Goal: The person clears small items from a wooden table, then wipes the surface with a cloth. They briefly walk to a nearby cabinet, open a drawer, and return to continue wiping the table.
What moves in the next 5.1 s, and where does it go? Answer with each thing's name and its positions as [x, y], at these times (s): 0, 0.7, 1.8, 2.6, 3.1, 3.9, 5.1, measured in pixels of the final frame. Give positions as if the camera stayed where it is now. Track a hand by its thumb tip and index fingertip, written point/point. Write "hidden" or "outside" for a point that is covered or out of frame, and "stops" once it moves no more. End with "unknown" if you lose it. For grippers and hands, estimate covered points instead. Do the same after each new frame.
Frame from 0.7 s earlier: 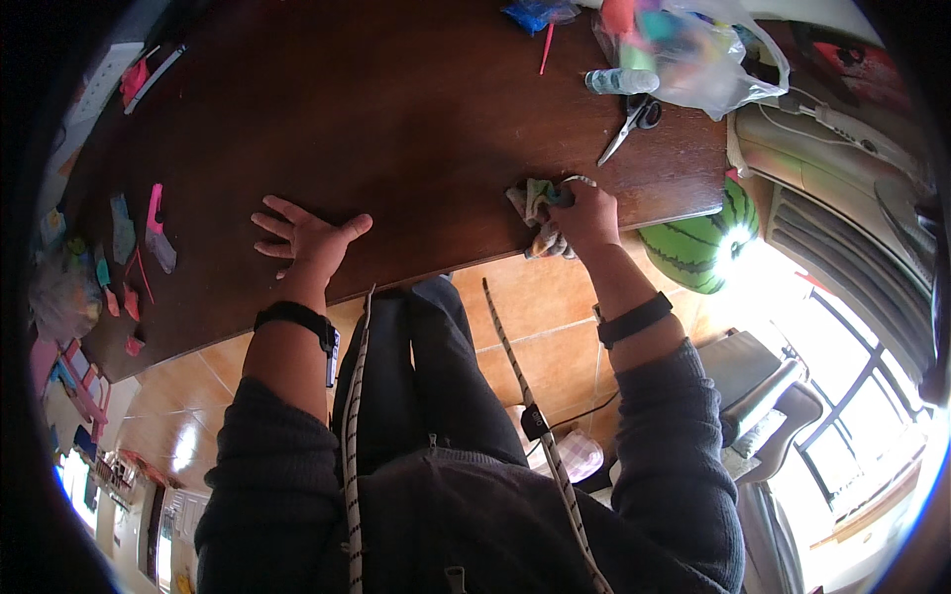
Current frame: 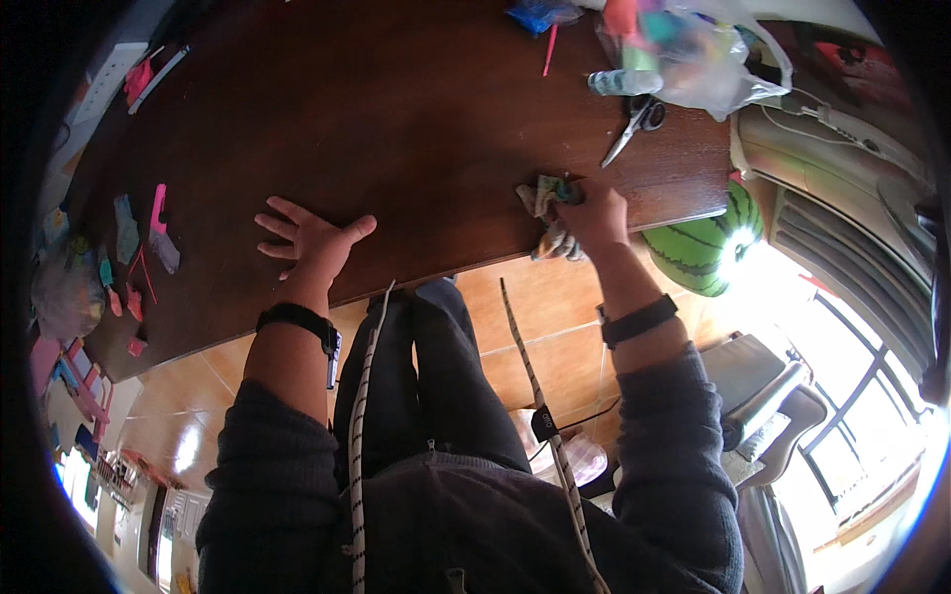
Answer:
multicolored wiping cloth: [554, 212] [550, 199] [569, 155] [500, 227] [585, 213] [519, 227] [566, 224]
right hand: [563, 207]/[571, 189] [562, 194]/[561, 163] [571, 142]/[602, 123] [499, 253]/[480, 240] [610, 216]/[628, 198] [509, 257]/[510, 209] [548, 233]/[575, 193]

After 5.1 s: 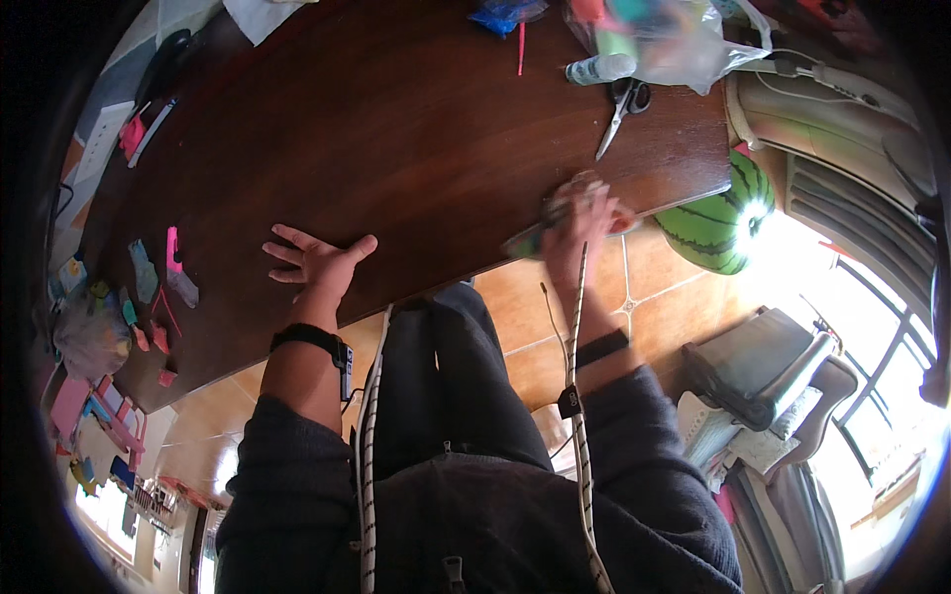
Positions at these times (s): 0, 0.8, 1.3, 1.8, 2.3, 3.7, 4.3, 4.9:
multicolored wiping cloth: [568, 218] [582, 223] [561, 220] [559, 225] [558, 190] [496, 131] [285, 279] [282, 256]
left hand: [369, 240]/[275, 228] [369, 240]/[276, 229] [370, 239]/[277, 227] [369, 238]/[276, 225] [371, 238]/[277, 225] [327, 378]/[320, 363] [366, 463]/[366, 453] [401, 486]/[407, 481]
right hand: [552, 230]/[573, 187] [571, 258]/[569, 217] [558, 255]/[545, 221] [559, 247]/[548, 212] [564, 223]/[557, 181] [474, 151]/[505, 123] [311, 297]/[291, 283] [279, 287]/[268, 231]

